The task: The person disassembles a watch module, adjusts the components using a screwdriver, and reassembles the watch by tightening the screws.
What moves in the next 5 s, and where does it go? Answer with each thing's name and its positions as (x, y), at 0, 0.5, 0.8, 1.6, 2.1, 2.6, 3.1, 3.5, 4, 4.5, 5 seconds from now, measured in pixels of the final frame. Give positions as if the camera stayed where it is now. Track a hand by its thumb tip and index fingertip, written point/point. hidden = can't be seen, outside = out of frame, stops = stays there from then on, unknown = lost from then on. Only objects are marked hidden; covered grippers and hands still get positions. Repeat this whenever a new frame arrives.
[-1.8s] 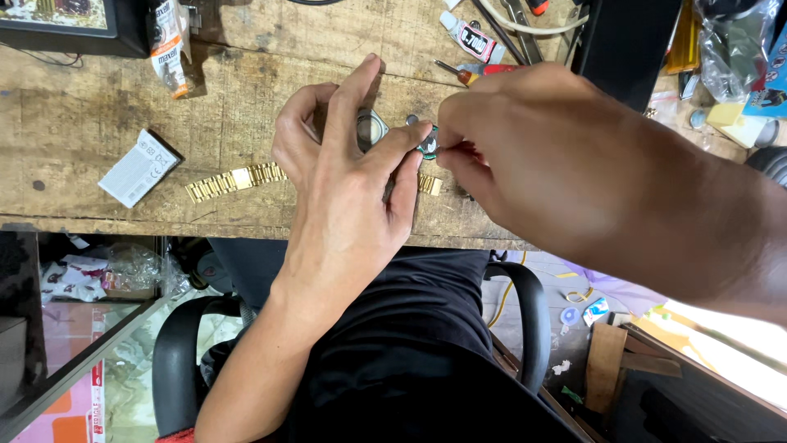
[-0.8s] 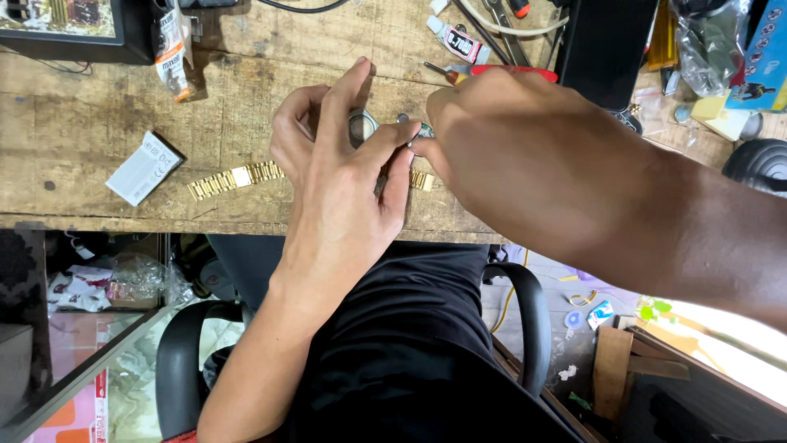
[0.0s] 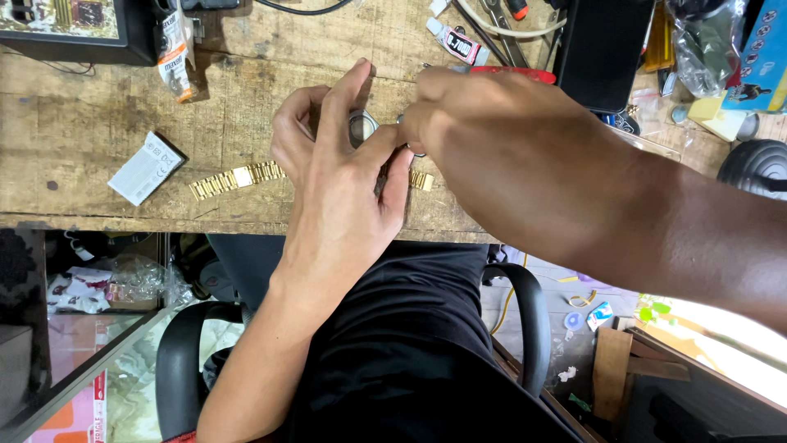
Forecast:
red metal precision screwdriver: hidden (436, 147) (444, 139) (462, 120) (458, 120) (512, 97) (545, 126) (538, 132) (532, 137) (530, 140) (535, 129)
small metal battery retaining plate: hidden (421, 139) (420, 138) (420, 136) (421, 132) (463, 104) (494, 125) (487, 132) stops
silver coin cell battery: hidden hidden hidden hidden hidden (421, 131) (431, 129) (425, 110) (306, 121) (365, 159) (301, 136)
left hand: (404, 149)/(397, 145) (406, 149)/(413, 131) (405, 147)/(403, 140) (407, 144)/(401, 111) (396, 139)/(395, 103) (406, 134)/(403, 110) (433, 143)/(432, 126) (434, 118)/(422, 104) (296, 133)/(299, 107) (343, 172)/(374, 141) (301, 153)/(295, 120)
right hand: (486, 146)/(429, 168) (423, 176)/(448, 132) (490, 131)/(455, 155) (431, 146)/(431, 111) (426, 142)/(431, 112) (469, 118)/(478, 88) (503, 136)/(516, 108) (504, 140)/(517, 114) (498, 142)/(503, 114) (491, 146)/(498, 117) (503, 131)/(511, 113)

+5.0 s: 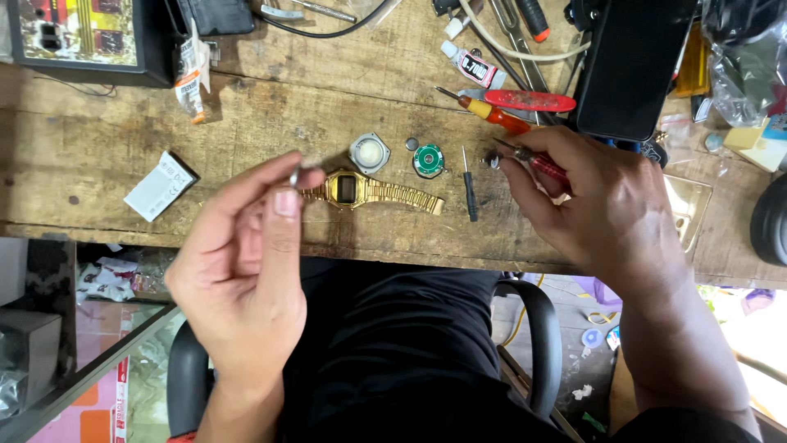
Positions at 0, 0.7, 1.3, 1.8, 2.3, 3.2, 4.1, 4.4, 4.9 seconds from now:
red metal precision screwdriver: (544, 165) (445, 157) (450, 158) stops
silver coin cell battery: (295, 176) (286, 151) (279, 134) (278, 134) (279, 132) stops
left hand: (293, 194)/(290, 160) (286, 129)/(277, 116) (282, 131)/(276, 117) (282, 129)/(275, 117) (285, 129)/(277, 116) (422, 163)/(421, 147) stops
right hand: (509, 164)/(518, 147) (422, 152)/(427, 147) (423, 157)/(426, 149) (433, 155)/(427, 144) (434, 156)/(427, 146) (477, 146)/(455, 146) (467, 147)/(450, 147) stops

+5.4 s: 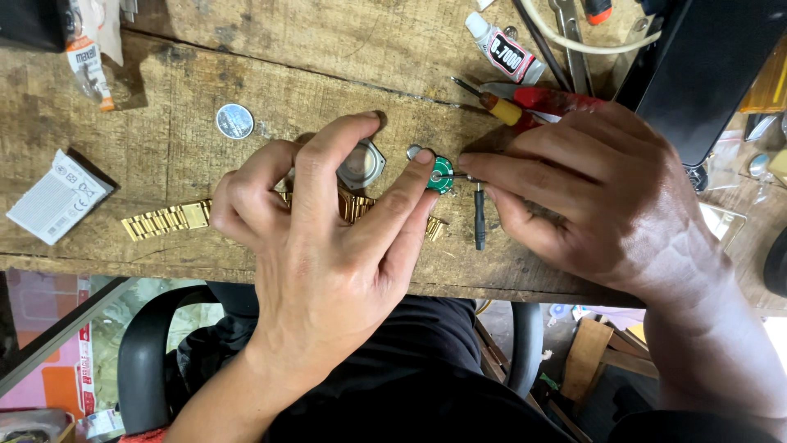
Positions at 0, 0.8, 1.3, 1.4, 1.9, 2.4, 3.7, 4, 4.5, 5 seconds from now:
red metal precision screwdriver: (465, 176) (501, 164) (633, 182) (647, 201) (635, 235) (646, 256) (541, 342) (542, 345) (565, 262) (517, 226)
silver coin cell battery: (235, 121) (235, 121) (235, 121) (235, 121) (233, 117) (189, 99) (496, 306) (478, 315) (482, 225) (466, 215)
left hand: (432, 182)/(434, 166) (429, 198)/(426, 175) (395, 225)/(376, 184) (268, 188)/(232, 158) (226, 166)/(203, 112) (146, 138)/(146, 120) (516, 367)/(501, 347) (486, 376)/(501, 352) (411, 312)/(424, 278) (424, 220)/(423, 197)
right hand: (487, 168)/(462, 162) (439, 166)/(474, 144) (576, 161)/(594, 131) (597, 170)/(603, 157) (597, 213)/(618, 207) (604, 229)/(609, 223) (496, 323)/(513, 315) (489, 328)/(502, 324) (510, 249)/(526, 221) (468, 198)/(487, 186)

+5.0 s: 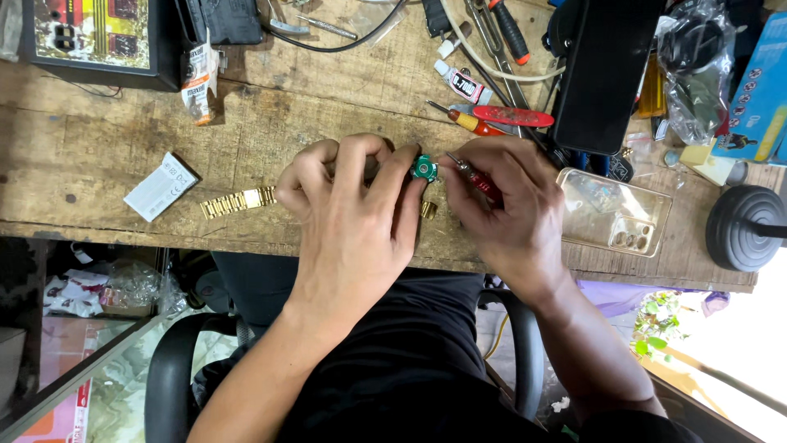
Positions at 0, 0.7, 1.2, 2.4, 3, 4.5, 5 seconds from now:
red metal precision screwdriver: (480, 181) (463, 196) (552, 180) (535, 188) (531, 188) (468, 180) (472, 175)
small metal battery retaining plate: (483, 173) (483, 173) (483, 173) (485, 173) (484, 175) (420, 167) (420, 167)
silver coin cell battery: (447, 188) (425, 171) (426, 164) (437, 164) (430, 164) hidden hidden
left hand: (415, 178)/(413, 159) (416, 182)/(414, 162) (423, 181)/(417, 168) (421, 177)/(421, 160) (407, 172)/(404, 153) (345, 173)/(352, 154) (390, 171)/(390, 162)
right hand: (444, 166)/(456, 156) (439, 178)/(428, 170) (513, 168)/(519, 161) (500, 186)/(496, 157) (489, 188)/(500, 161) (428, 184)/(426, 156) (434, 179)/(428, 152)

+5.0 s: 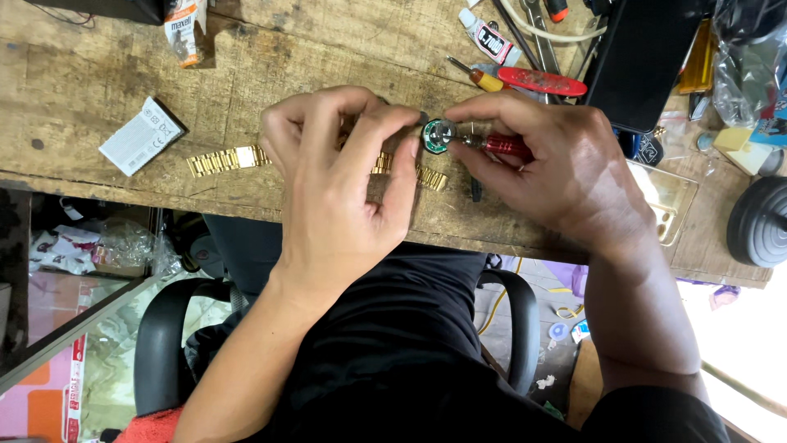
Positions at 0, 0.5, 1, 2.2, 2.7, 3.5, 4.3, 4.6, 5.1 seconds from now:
red metal precision screwdriver: (500, 144) (499, 144) (498, 143) (500, 141) (501, 141) (516, 152) (509, 149) (505, 148) (501, 147)
round green watch module: (437, 135) (438, 137) (440, 136) (437, 136) (440, 136) (457, 123) (455, 123) (448, 122) (444, 122)
left hand: (412, 132)/(413, 121) (421, 137)/(423, 130) (422, 136)/(420, 132) (424, 139)/(417, 136) (425, 138)/(420, 141) (432, 130)/(435, 127) (428, 127)/(438, 117) (423, 129)/(428, 123) (431, 134)/(431, 130)
right hand: (457, 146)/(452, 115) (454, 147)/(446, 116) (454, 146)/(446, 117) (450, 145)/(449, 118) (452, 149)/(449, 119) (476, 151)/(480, 126) (465, 143)/(473, 128) (458, 148)/(464, 120) (457, 145)/(464, 117)

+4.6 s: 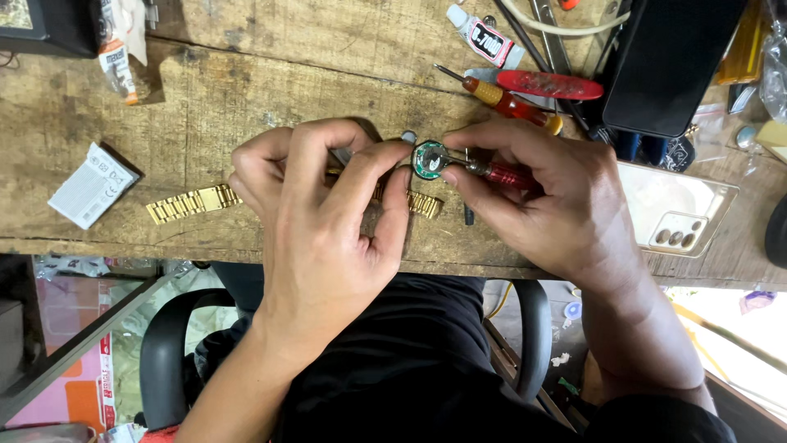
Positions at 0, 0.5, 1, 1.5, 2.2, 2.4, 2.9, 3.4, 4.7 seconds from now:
red metal precision screwdriver: (502, 174) (498, 172) (500, 165) (503, 167) (513, 162) (550, 136) (528, 178) (497, 173) (513, 154)
round green watch module: (429, 160) (428, 159) (429, 152) (430, 148) (436, 146) (436, 144) (438, 142) (436, 144) (421, 141)
small metal battery retaining plate: (432, 159) (429, 158) (432, 152) (434, 151) (439, 147) (438, 144) (440, 142) (441, 148) (424, 140)
left hand: (403, 163)/(407, 157) (412, 168)/(411, 165) (405, 179)/(431, 163) (422, 171)/(431, 152) (428, 169)/(430, 153) (424, 167)/(431, 151) (432, 163)/(435, 150) (425, 173)/(434, 153) (404, 183)/(426, 154)
right hand: (449, 173)/(453, 141) (447, 170)/(454, 138) (449, 166)/(457, 140) (451, 163)/(455, 134) (460, 163)/(462, 128) (522, 137)/(526, 92) (472, 190)/(490, 135) (441, 182)/(446, 141) (513, 157)/(502, 140)

